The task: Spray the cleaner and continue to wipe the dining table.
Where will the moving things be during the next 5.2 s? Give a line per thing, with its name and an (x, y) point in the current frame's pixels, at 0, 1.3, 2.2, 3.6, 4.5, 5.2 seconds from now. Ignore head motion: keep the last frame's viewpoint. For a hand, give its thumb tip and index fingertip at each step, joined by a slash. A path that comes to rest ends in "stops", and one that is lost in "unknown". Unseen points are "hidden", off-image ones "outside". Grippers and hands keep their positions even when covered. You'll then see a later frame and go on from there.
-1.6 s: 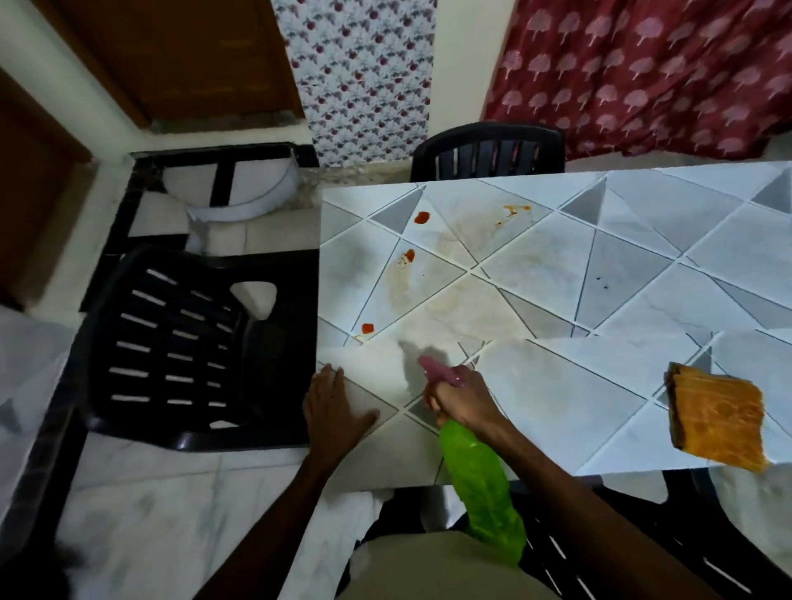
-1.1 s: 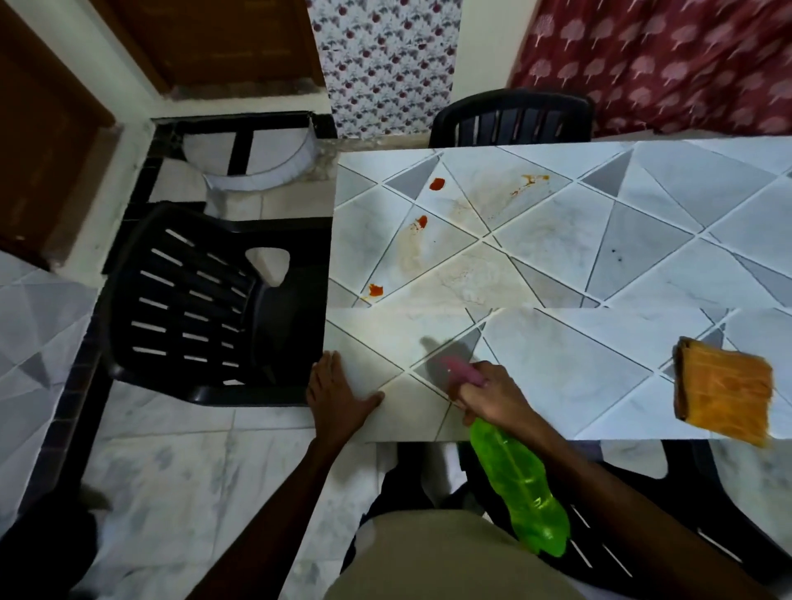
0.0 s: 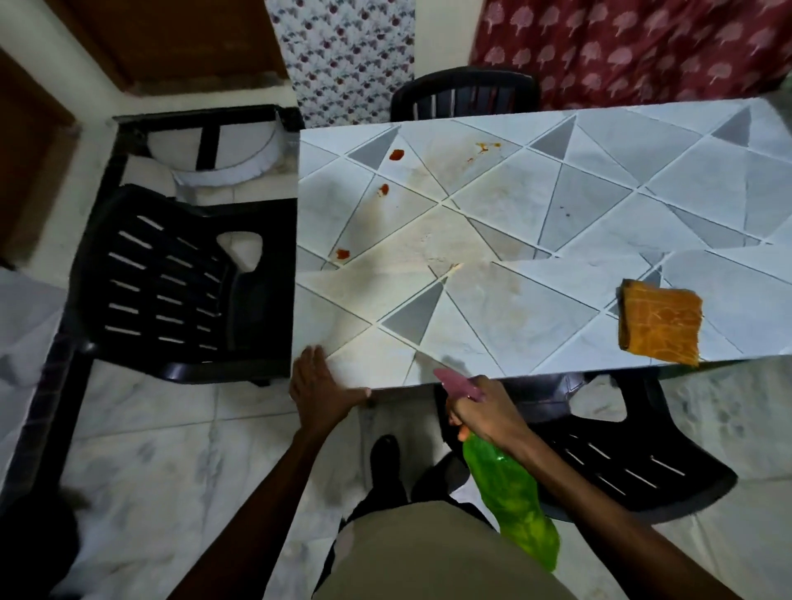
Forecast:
green spray bottle with pink nozzle: (504, 486) (592, 525) outside (774, 255) stops
orange cleaning cloth: (660, 322) (660, 322) (660, 322) (651, 312) (441, 300) (405, 229)
left hand: (370, 394)/(317, 350) (479, 377)/(471, 328) (602, 326)/(606, 262) (605, 314)/(581, 292) (427, 265)/(433, 262) (396, 197)/(395, 193)
right hand: (458, 410)/(451, 418) (608, 426)/(600, 418) outside (661, 306)/(660, 298) (444, 280)/(440, 272) (405, 221)/(407, 210)

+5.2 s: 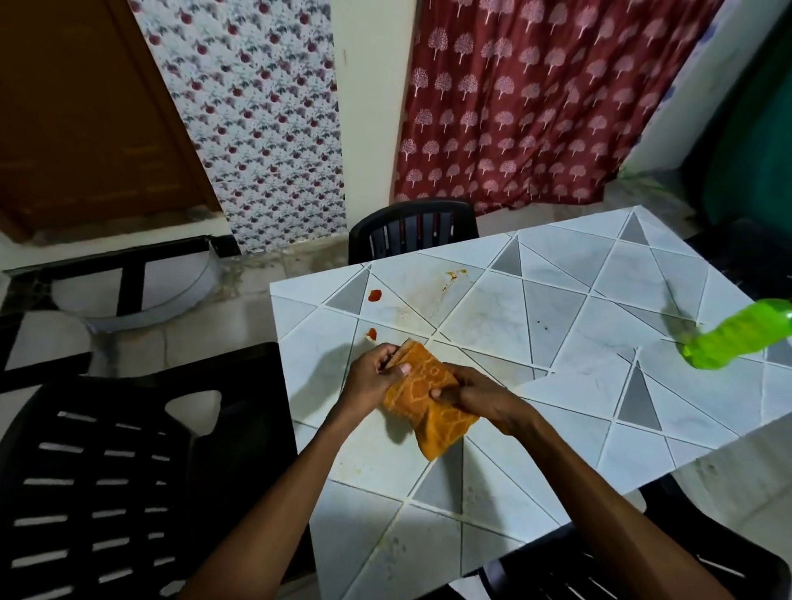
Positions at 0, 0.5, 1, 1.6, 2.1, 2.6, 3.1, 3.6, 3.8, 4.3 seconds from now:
orange cleaning cloth: (426, 398) (477, 276) (460, 259) (470, 271) (457, 266) (476, 269) (503, 287) (549, 324) (498, 341) (552, 351)
left hand: (409, 367)/(406, 361) (394, 308)/(379, 298) (422, 295)/(406, 261) (420, 305)/(408, 261) (418, 306)/(407, 262) (417, 307)/(405, 263) (419, 303)/(407, 260) (455, 333)/(441, 292) (461, 347)/(445, 300) (467, 393)/(446, 338)
right hand: (428, 394)/(424, 378) (483, 276)/(477, 270) (456, 259)/(462, 243) (453, 274)/(458, 250) (442, 263)/(448, 241) (461, 262)/(469, 243) (484, 279)/(496, 261) (533, 314)/(546, 299) (480, 336)/(486, 311) (532, 341)/(542, 322)

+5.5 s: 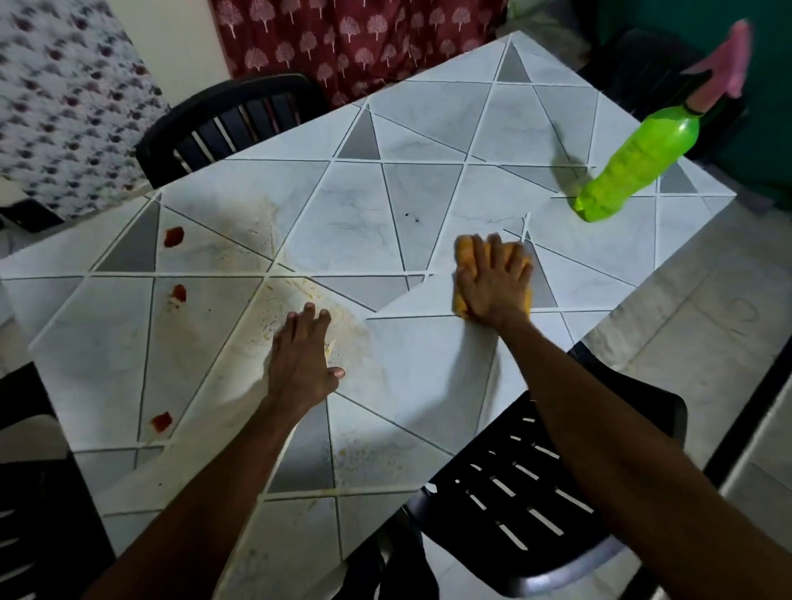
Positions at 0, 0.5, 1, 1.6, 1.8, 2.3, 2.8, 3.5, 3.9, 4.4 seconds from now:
orange cleaning cloth: (489, 277) (534, 311) (474, 393) (434, 416) (397, 357) (412, 341) (363, 359) (329, 286) (266, 340) (255, 229)
left hand: (341, 372)/(322, 311) (340, 371)/(321, 310) (335, 391)/(316, 351) (289, 454)/(265, 418) (280, 461)/(262, 419) (218, 396)/(211, 367) (192, 371)/(137, 330) (194, 373)/(139, 335) (162, 352)/(137, 330) (144, 306)/(116, 280)
right hand: (458, 272)/(476, 242) (512, 306)/(519, 277) (459, 404)/(449, 359) (418, 432)/(401, 392) (363, 358)/(371, 313) (385, 339)/(395, 300) (348, 366)/(342, 327) (306, 288)/(307, 251) (243, 355)/(224, 318) (225, 232)/(231, 198)

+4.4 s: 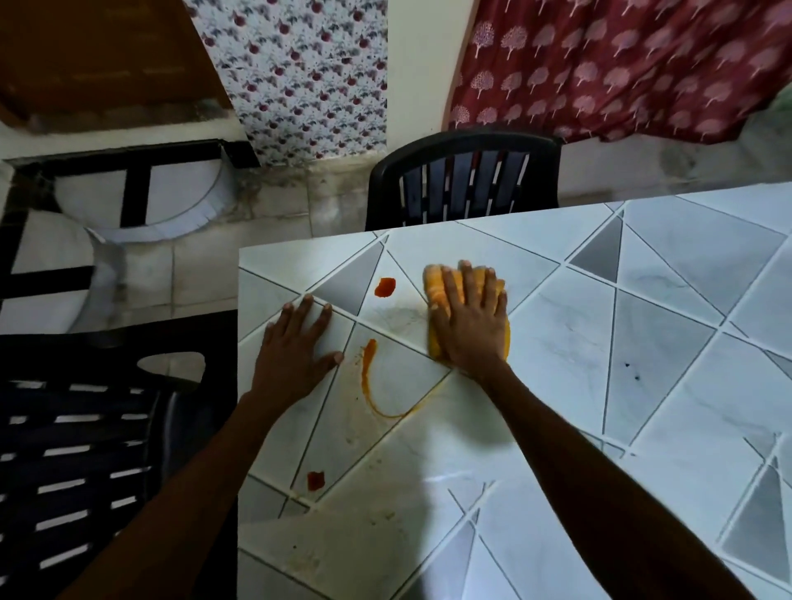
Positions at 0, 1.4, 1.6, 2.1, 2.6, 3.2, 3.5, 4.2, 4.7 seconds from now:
orange cleaning cloth: (464, 313) (410, 252) (405, 334) (418, 264) (454, 458) (406, 374) (491, 418) (405, 318) (417, 292)
left hand: (343, 353)/(324, 307) (340, 351)/(324, 308) (343, 350)/(326, 307) (342, 350)/(326, 307) (342, 351)/(326, 305) (340, 350)/(325, 304) (340, 352)/(326, 306) (296, 340)/(295, 312) (276, 327)/(272, 301)
right hand: (437, 305)/(454, 270) (378, 247)/(395, 216) (378, 332)/(384, 292) (387, 259)/(400, 228) (430, 466)/(436, 412) (375, 375)/(384, 330) (465, 412)/(481, 371) (377, 307)/(402, 273) (388, 284)/(412, 249)

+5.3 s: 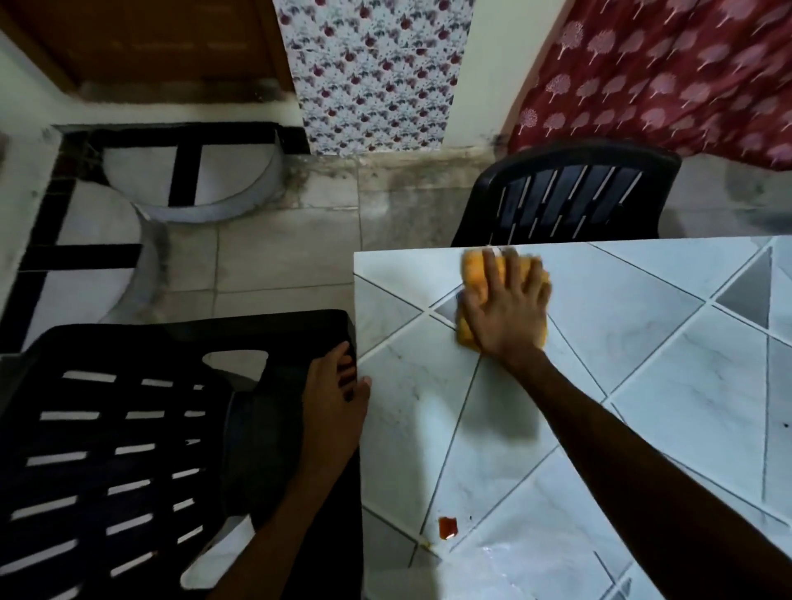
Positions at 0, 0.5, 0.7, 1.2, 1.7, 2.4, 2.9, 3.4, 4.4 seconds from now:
orange cleaning cloth: (501, 298) (447, 372) (409, 294) (400, 414) (430, 511) (456, 504) (509, 556) (603, 585) outside
left hand: (364, 379)/(349, 347) (352, 416)/(364, 387) (346, 435)/(365, 416) (346, 453)/(367, 446) (358, 428)/(357, 409) (381, 451)/(372, 400) (403, 466)/(397, 425) (480, 503)/(453, 448) (405, 549)/(406, 498)
right hand: (467, 288)/(492, 251) (427, 376)/(422, 330) (373, 289)/(395, 248) (370, 415)/(378, 363) (399, 515)/(409, 450) (421, 502)/(422, 440) (467, 554)/(470, 489) (558, 582)/(567, 514) outside/(485, 568)

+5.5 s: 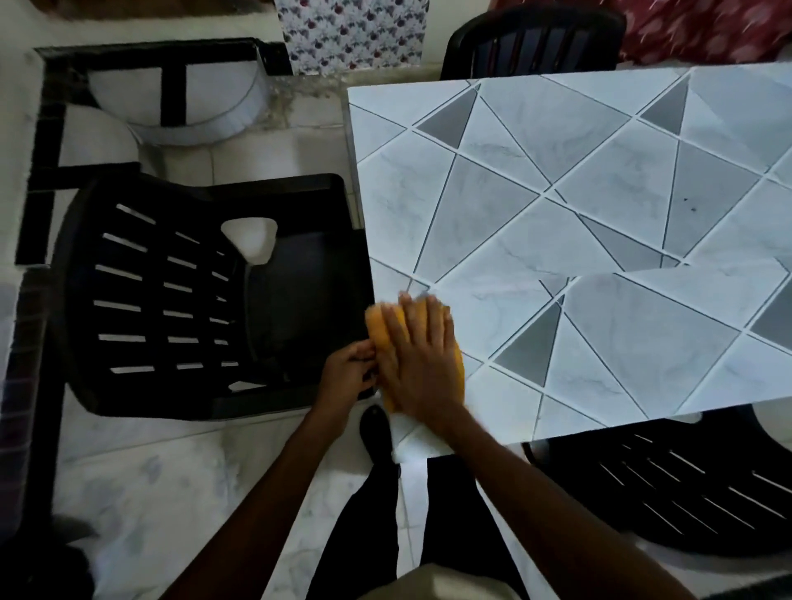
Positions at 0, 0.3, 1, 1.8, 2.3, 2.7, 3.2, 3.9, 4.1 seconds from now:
orange cleaning cloth: (412, 353) (472, 345) (552, 393) (496, 376) (559, 276) (592, 341) (489, 189) (463, 252) (504, 361)
left hand: (366, 366)/(383, 347) (367, 389)/(382, 366) (425, 357)/(436, 330) (430, 320)/(425, 295) (436, 316)/(431, 298) (440, 291)/(428, 272) (426, 270)/(420, 244) (391, 264)/(399, 248) (406, 296)/(410, 275)
right hand: (385, 349)/(395, 305) (443, 338)/(466, 298) (526, 379)/(549, 344) (473, 390)/(460, 346) (534, 270)/(542, 235) (569, 345)/(550, 313) (466, 182)/(472, 150) (438, 249)/(436, 214) (481, 368)/(463, 330)

